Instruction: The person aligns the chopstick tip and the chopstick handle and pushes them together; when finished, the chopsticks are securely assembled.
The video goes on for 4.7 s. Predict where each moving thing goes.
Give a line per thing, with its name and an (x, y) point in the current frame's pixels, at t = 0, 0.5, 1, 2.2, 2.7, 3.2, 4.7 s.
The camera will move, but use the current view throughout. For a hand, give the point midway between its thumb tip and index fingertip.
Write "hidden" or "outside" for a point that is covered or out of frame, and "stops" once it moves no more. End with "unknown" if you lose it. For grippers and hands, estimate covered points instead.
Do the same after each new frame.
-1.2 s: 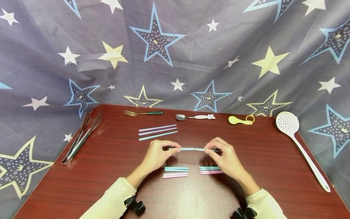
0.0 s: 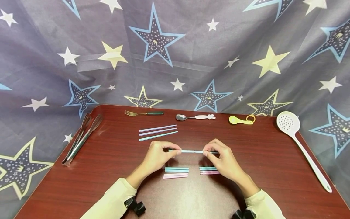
blue chopstick handle: (182, 151) (182, 151) (181, 151) (179, 153) (172, 151) (151, 143) (149, 141)
blue chopstick tip: (207, 152) (207, 151) (206, 152) (203, 152) (197, 153) (172, 140) (168, 137)
left hand: (178, 150) (177, 151) (178, 151) (180, 153) (169, 151) (149, 142) (146, 141)
right hand: (200, 152) (200, 151) (198, 152) (198, 153) (198, 153) (206, 162) (206, 168)

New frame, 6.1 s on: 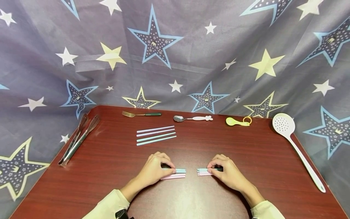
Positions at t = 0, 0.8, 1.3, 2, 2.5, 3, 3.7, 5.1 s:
blue chopstick handle: (174, 170) (171, 164) (169, 161) (171, 152) (174, 151) (174, 151) (175, 152) (175, 155)
blue chopstick tip: (209, 169) (210, 167) (211, 166) (208, 153) (202, 151) (200, 152) (201, 152) (198, 155)
left hand: (172, 170) (170, 163) (169, 160) (170, 151) (173, 150) (173, 151) (174, 151) (176, 156)
right hand: (204, 170) (205, 167) (206, 165) (202, 153) (196, 151) (195, 152) (195, 153) (192, 155)

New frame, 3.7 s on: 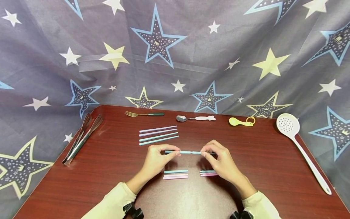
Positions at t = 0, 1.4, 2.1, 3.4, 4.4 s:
blue chopstick handle: (178, 152) (177, 156) (177, 155) (151, 146) (151, 147)
blue chopstick tip: (203, 153) (201, 155) (201, 156) (171, 142) (170, 142)
left hand: (177, 151) (178, 156) (172, 155) (142, 146) (145, 146)
right hand: (198, 153) (195, 156) (195, 156) (207, 171) (207, 171)

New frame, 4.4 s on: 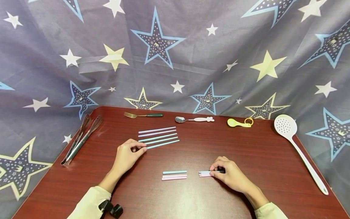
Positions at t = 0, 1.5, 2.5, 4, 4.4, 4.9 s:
blue chopstick handle: (175, 172) (175, 169) (179, 148) (180, 151) stops
blue chopstick tip: (211, 172) (212, 167) (209, 150) (206, 153) stops
left hand: (144, 147) (171, 168) (175, 148) (176, 150) stops
right hand: (206, 172) (207, 167) (205, 150) (202, 154) (202, 154) (198, 154)

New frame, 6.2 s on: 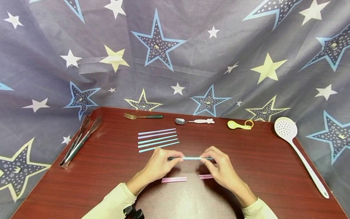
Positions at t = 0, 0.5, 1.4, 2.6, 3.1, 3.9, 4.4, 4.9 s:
blue chopstick handle: (179, 158) (180, 161) (146, 155) (149, 153) stops
blue chopstick tip: (202, 159) (203, 161) (168, 152) (169, 149) (173, 147) stops
pink chopstick handle: (174, 178) (174, 178) (174, 178) (174, 178) (174, 178) (174, 177) (172, 170) (173, 152)
pink chopstick tip: (208, 175) (208, 175) (208, 175) (208, 175) (211, 175) (212, 174) (214, 170) (215, 155)
left hand: (181, 158) (179, 159) (147, 153) (150, 151) (170, 167) (174, 177) (173, 168) (174, 152)
right hand: (197, 159) (196, 161) (204, 174) (204, 176) (204, 175) (205, 174) (208, 170) (208, 154)

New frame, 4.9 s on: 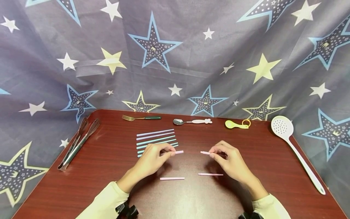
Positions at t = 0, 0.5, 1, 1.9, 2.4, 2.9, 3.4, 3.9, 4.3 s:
pink chopstick handle: (171, 153) (174, 150) (176, 152) (178, 152) (179, 153) (180, 155) (179, 157) (169, 160) (154, 157)
pink chopstick tip: (212, 154) (207, 153) (202, 153) (201, 154) (200, 155) (200, 156) (200, 158) (192, 160) (177, 154)
left hand: (172, 152) (175, 149) (177, 152) (178, 153) (178, 154) (179, 155) (178, 158) (165, 160) (151, 157)

